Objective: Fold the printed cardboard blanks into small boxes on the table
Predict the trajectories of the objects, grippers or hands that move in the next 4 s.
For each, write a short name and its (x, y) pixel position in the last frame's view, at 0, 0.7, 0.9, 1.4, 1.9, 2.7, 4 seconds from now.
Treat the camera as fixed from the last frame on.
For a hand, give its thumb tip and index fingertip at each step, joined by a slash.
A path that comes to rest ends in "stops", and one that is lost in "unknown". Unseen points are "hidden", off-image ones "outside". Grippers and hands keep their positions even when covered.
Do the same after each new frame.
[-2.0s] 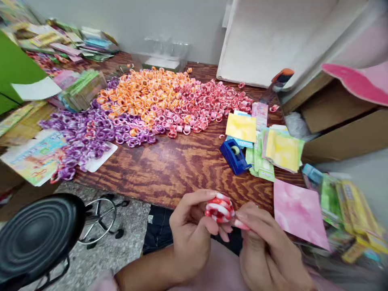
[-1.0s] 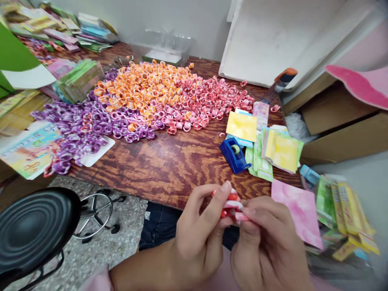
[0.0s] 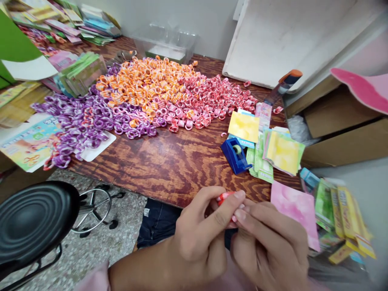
red and white twist toy: (229, 203) (218, 204) (218, 207) (224, 213) (231, 215) (229, 203) hidden
left hand: (218, 223)/(245, 196) (228, 218)/(224, 196) (241, 233)/(228, 197) (240, 233)/(239, 201) (252, 239)/(247, 204) (239, 219)/(235, 195) unknown
right hand: (240, 212)/(232, 216) (228, 207)/(227, 202) (228, 218)/(222, 202) (238, 222)/(232, 215) (242, 227)/(240, 228) (234, 219)/(237, 205) unknown

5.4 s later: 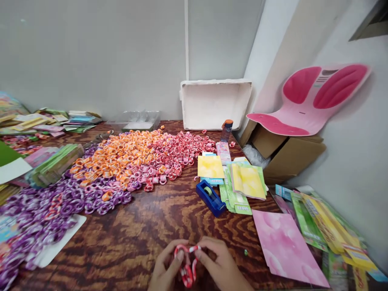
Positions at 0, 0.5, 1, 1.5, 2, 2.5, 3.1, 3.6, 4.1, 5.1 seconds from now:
red and white twist toy: (187, 264) (193, 262) (190, 261) (189, 265) (186, 268) (199, 265) (195, 275) (196, 268) (193, 264) (183, 278)
right hand: (195, 250)/(194, 258) (200, 251)/(196, 257) (198, 251)/(194, 262) (199, 261)/(192, 265) (196, 273)/(190, 261) (207, 252)/(200, 248) (197, 261)/(192, 256) (196, 258)/(193, 259) (214, 261)/(209, 260) outside

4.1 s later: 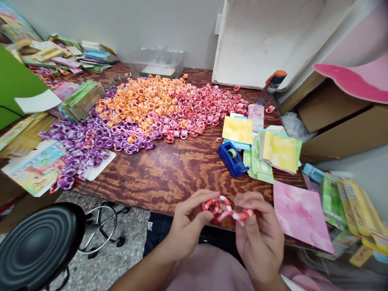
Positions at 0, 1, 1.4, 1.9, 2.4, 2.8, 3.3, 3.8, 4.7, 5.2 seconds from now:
red and white twist toy: (223, 209) (212, 218) (217, 216) (217, 213) (219, 210) (205, 207) (209, 209) (211, 215) (212, 217) (211, 230)
left hand: (215, 215)/(219, 197) (219, 222)/(215, 197) (211, 215)/(220, 199) (213, 221)/(215, 195) (222, 226)/(213, 189) (207, 212)/(205, 191) (214, 214)/(207, 193) (208, 199)/(203, 205) (210, 233)/(221, 210) (211, 262)/(214, 224)
right hand: (247, 213)/(242, 211) (212, 241)/(210, 239) (227, 218)/(221, 212) (221, 201)/(217, 193) (226, 196)/(213, 196) (221, 211)/(218, 202) (216, 217)/(218, 204) (218, 232)/(212, 222) (206, 225)/(212, 208) (210, 242)/(212, 219)

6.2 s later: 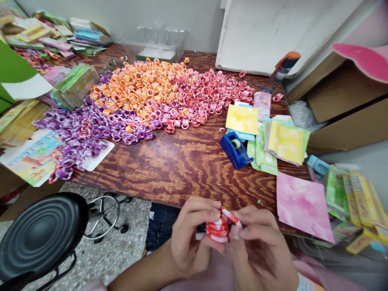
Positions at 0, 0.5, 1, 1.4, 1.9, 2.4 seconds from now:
red and white twist toy: (219, 226) (227, 224) (223, 218) (217, 216) (223, 209) (216, 195)
left hand: (226, 249)/(219, 218) (228, 247)/(226, 224) (225, 240)/(224, 216) (220, 234)/(214, 208) (219, 221)/(219, 200) (213, 198)/(210, 190)
right hand: (233, 225)/(238, 234) (244, 225)/(247, 225) (234, 217)/(224, 210) (232, 213)/(224, 211) (228, 234)/(229, 199) (215, 200)/(213, 184)

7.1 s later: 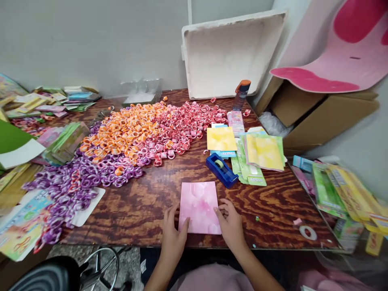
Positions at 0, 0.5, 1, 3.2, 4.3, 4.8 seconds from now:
stack of pink printed cards: (199, 208) (187, 202) (187, 202) (187, 202) (187, 202) (197, 209)
pink printed card: hidden (200, 210) (207, 219) (203, 217) (206, 224) (198, 209)
left hand: (187, 217)/(180, 205) (201, 234)/(192, 210) (190, 246)/(191, 223) unknown
right hand: (216, 207)/(218, 202) (213, 214)/(214, 211) (211, 229)/(210, 218) (204, 233)/(208, 205) (215, 220)/(209, 218) (209, 212)/(214, 201)

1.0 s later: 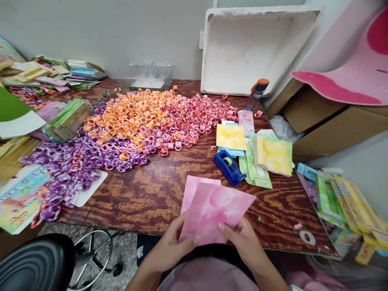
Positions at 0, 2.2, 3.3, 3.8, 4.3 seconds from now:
stack of pink printed cards: (195, 188) (195, 188) (195, 188) (203, 203) (209, 220)
pink printed card: (215, 213) (212, 211) (215, 218) (202, 203) hidden
right hand: (219, 223)/(216, 213) (214, 227)/(217, 200) (227, 216)/(216, 212) (214, 207)/(219, 197) (222, 218)/(216, 217)

